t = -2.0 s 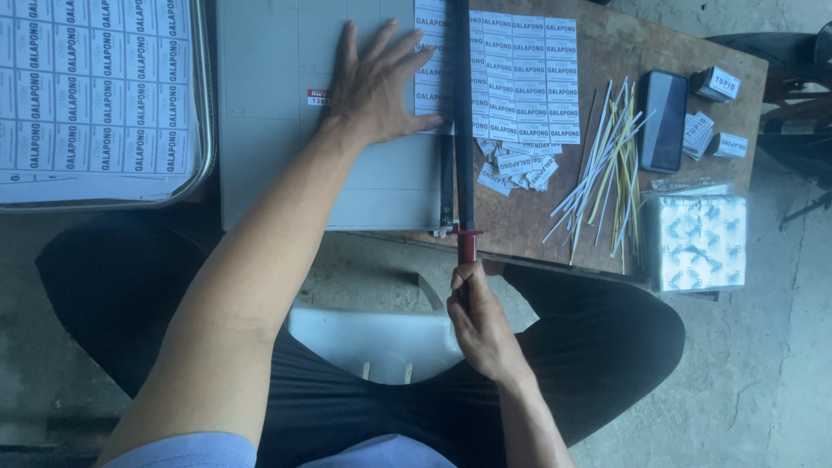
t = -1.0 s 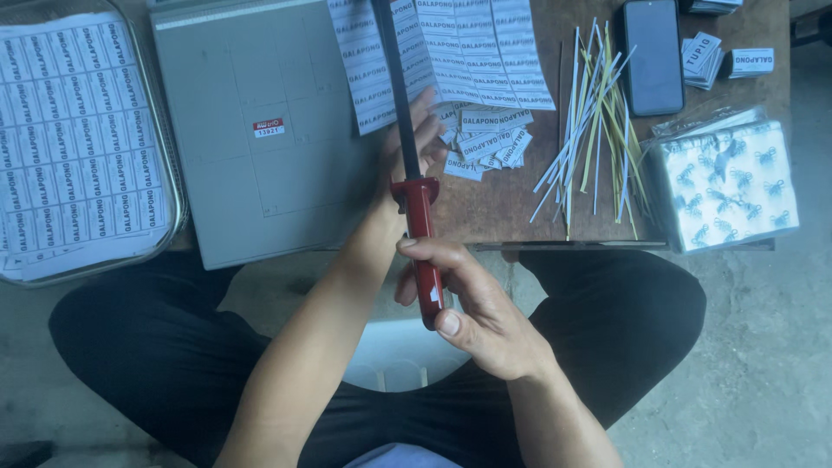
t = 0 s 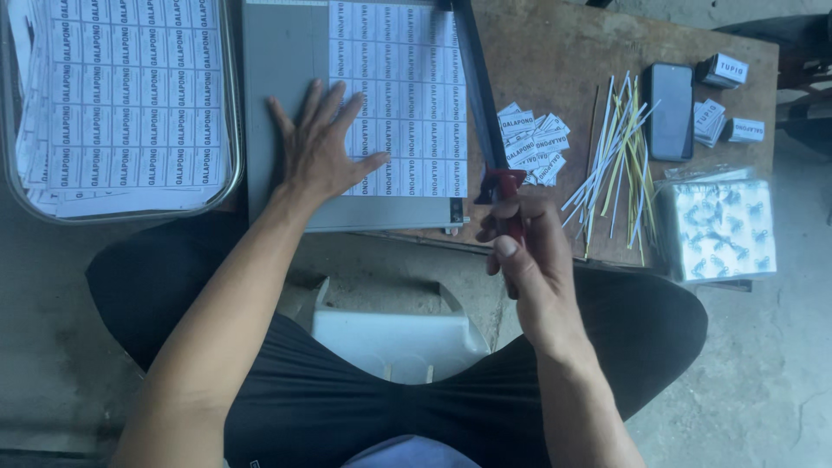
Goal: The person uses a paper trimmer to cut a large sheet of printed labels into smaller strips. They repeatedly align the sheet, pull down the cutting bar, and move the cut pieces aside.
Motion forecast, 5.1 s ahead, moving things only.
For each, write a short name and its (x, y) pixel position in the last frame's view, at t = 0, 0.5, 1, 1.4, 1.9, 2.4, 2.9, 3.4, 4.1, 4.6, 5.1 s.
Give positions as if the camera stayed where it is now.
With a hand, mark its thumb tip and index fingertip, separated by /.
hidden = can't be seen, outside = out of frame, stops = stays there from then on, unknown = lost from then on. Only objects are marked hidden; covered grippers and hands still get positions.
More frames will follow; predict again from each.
trimmer cutting bar with red handle: (490, 140) (477, 143) (475, 147) (473, 148) (474, 149) (465, 155) (469, 157) (466, 168) (488, 162) stops
printed label sheet: (397, 101) (393, 102) (392, 105) (392, 105) (392, 105) (386, 112) (386, 114) (385, 115) (375, 92) (377, 81) (387, 77)
cut label strip with yellow backing: hidden hidden hidden hidden hidden hidden hidden hidden (459, 120) (446, 115) (441, 100)
left hand: (386, 158)/(358, 98) (386, 150)/(354, 81) stops
right hand: (504, 247)/(500, 212) (479, 263)/(493, 218) (475, 274)/(491, 223) (476, 271)/(490, 223) (478, 274)/(490, 229) (474, 274)/(486, 233) (479, 274)/(488, 232) (465, 291)/(465, 256) (460, 196)/(493, 176) (447, 139)/(467, 140) (451, 113)/(457, 124)

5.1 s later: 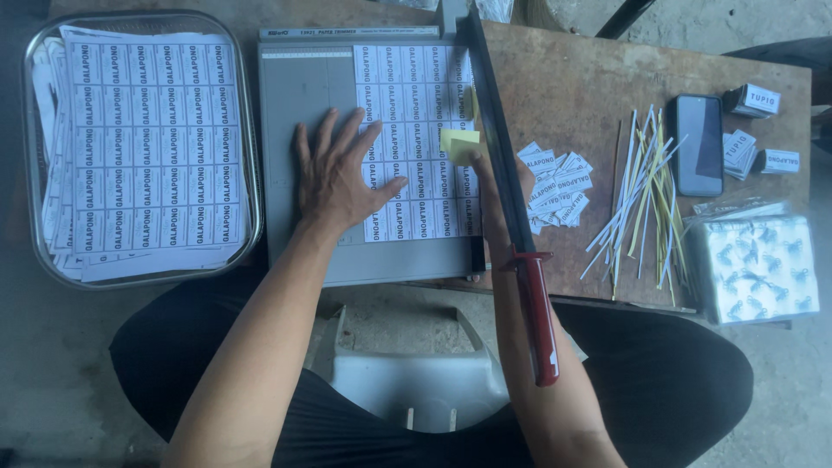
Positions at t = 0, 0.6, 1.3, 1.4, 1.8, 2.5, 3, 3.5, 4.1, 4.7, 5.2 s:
trimmer cutting bar with red handle: (514, 208) (514, 208) (514, 208) (514, 208) (514, 208) (519, 199) (513, 208) (512, 215) (510, 220) (480, 202) (525, 214)
printed label sheet: (416, 143) (420, 146) (420, 140) (414, 144) (416, 144) (433, 129) (433, 141) (435, 143) (436, 149) (426, 150) (427, 137)
cut label strip with yellow backing: (463, 140) (476, 116) (508, 146) (512, 150) (530, 166) hidden hidden hidden hidden hidden hidden
left hand: (402, 187)/(377, 127) (406, 190)/(382, 129) (406, 188)/(380, 128) (407, 188)/(380, 128) (404, 193)/(379, 132) (419, 187)/(396, 124) (419, 190)/(396, 128) (419, 189)/(398, 125) (427, 194)/(402, 125) (426, 194)/(403, 127) (423, 171)/(399, 123)
right hand: (473, 154)/(478, 161) (501, 168)/(525, 144) (489, 87)/(486, 52) (479, 78)/(470, 40) (522, 165)/(521, 123) (538, 326)/(524, 285) (520, 335)/(523, 300) (516, 341)/(520, 306) (524, 334)/(520, 298) (477, 334)/(472, 313) (482, 241)/(521, 215)

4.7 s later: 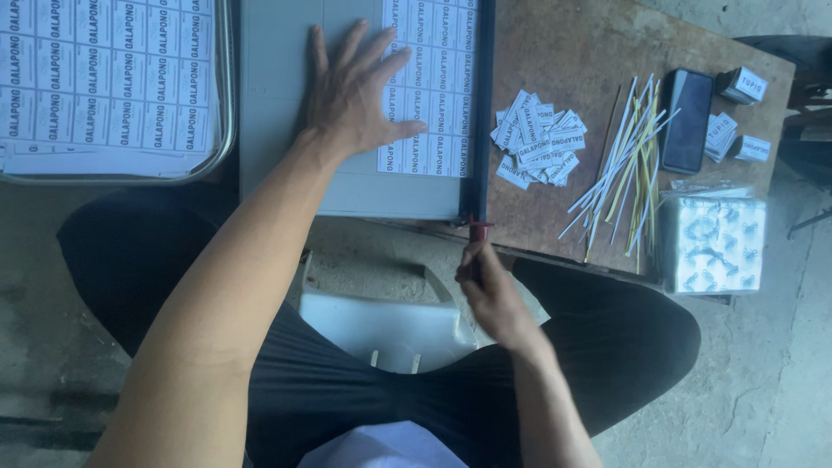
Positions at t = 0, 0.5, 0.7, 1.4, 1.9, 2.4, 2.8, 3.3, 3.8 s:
trimmer cutting bar with red handle: (482, 143) (527, 161) stops
printed label sheet: (428, 83) (430, 68) (431, 57) (439, 70) (453, 68) (450, 66) (454, 67) stops
cut label strip with yellow backing: hidden (500, 100) (518, 72) (624, 10) outside outside outside stops
left hand: (422, 133)/(405, 53) (422, 107)/(401, 47) (422, 102)/(404, 41) (430, 111)/(419, 50) (439, 108)/(428, 45) stops
right hand: (461, 281)/(459, 259) (478, 186)/(521, 163) (476, 161)/(495, 162) (522, 105)/(534, 85) (499, 58)/(511, 7) outside (517, 61)/(514, 34) outside outside/(520, 1)

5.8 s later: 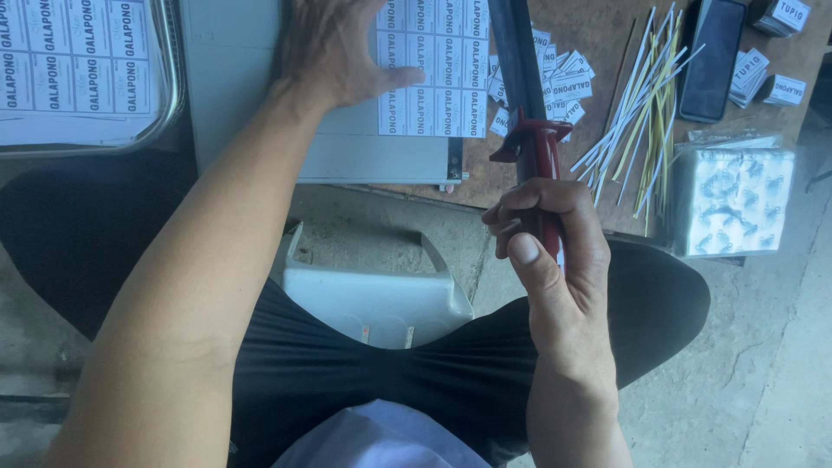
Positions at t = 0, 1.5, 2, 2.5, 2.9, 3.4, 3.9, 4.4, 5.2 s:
trimmer cutting bar with red handle: (529, 104) (488, 123) (492, 120) (460, 121) (513, 110) stops
printed label sheet: (433, 58) hidden hidden (414, 59) (425, 34) (418, 10) (424, 14) stops
cut label strip with yellow backing: hidden hidden hidden hidden (486, 62) (470, 30) outside hidden hidden
right hand: (517, 239)/(514, 212) (546, 242)/(497, 213) (517, 242)/(500, 218) (446, 253)/(444, 241) (472, 164)/(504, 145) (454, 76)/(469, 83) (531, 52)/(544, 36) outside outside

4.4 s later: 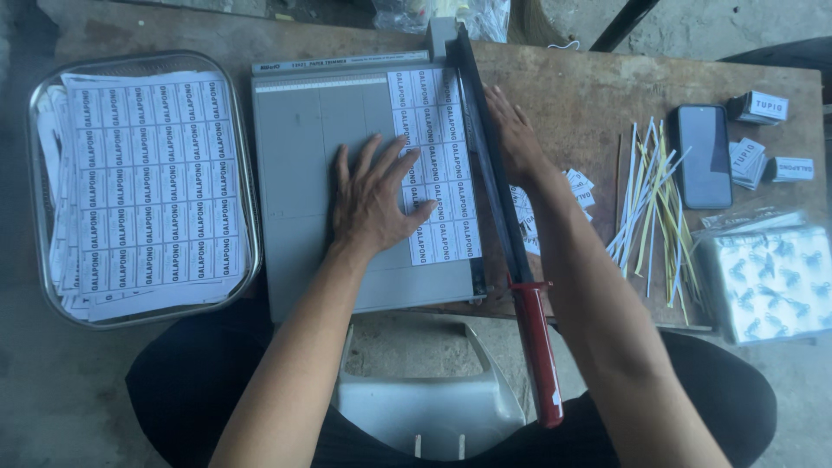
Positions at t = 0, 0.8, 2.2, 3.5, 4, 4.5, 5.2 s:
trimmer cutting bar with red handle: (512, 241) (512, 241) (491, 247) (492, 252) (493, 237) (507, 231) (507, 231)
printed label sheet: (434, 166) (433, 165) (452, 168) (457, 174) (455, 172) (443, 172) (434, 157)
cut label strip with yellow backing: hidden hidden hidden hidden hidden (487, 189) (470, 165)
left hand: (430, 209)/(414, 153) (429, 209)/(414, 154) (448, 217)/(430, 147) (450, 228)/(427, 151) (451, 229)/(427, 151) (453, 215)/(431, 153) (447, 199)/(426, 150)
right hand: (481, 135)/(483, 88) (467, 100)/(462, 56) (494, 367)/(500, 338) (505, 369)/(501, 338) (511, 364)/(504, 347) (609, 312)/(582, 286) (465, 207)/(477, 206)

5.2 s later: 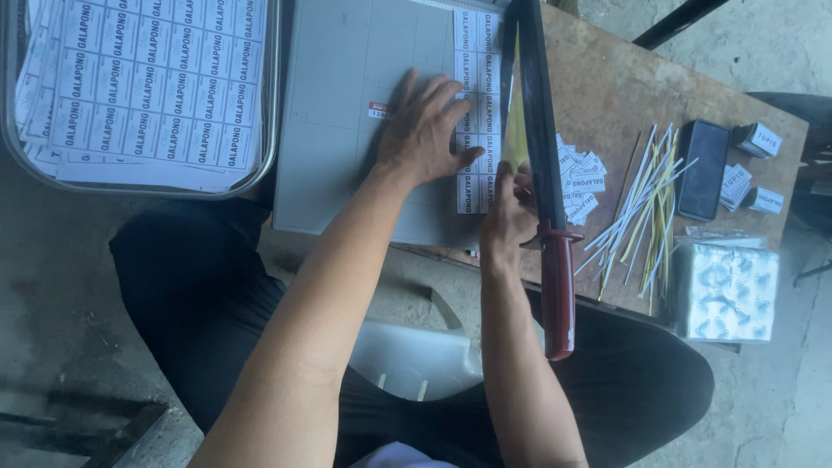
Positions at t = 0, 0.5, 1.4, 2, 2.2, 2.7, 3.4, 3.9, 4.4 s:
printed label sheet: (478, 112) (479, 118) (489, 128) (489, 125) (490, 122) (496, 126) (497, 124) (504, 136) (504, 133)
cut label strip with yellow backing: (515, 127) (515, 95) hidden hidden hidden hidden hidden hidden hidden
left hand: (480, 158)/(471, 103) (473, 152)/(469, 112) (471, 161)/(482, 122) (468, 179)/(473, 116) (474, 181)/(475, 117) (484, 176)/(485, 109) (487, 174)/(486, 108) (478, 199)/(470, 120) (479, 201)/(472, 122)
right hand: (500, 168)/(508, 172) (540, 148)/(563, 137) (533, 72)/(533, 53) (626, 274)/(629, 216) (583, 287)/(554, 237) (533, 317)/(548, 280) (524, 325)/(538, 290) (540, 317)/(552, 275) (547, 312)/(558, 276)

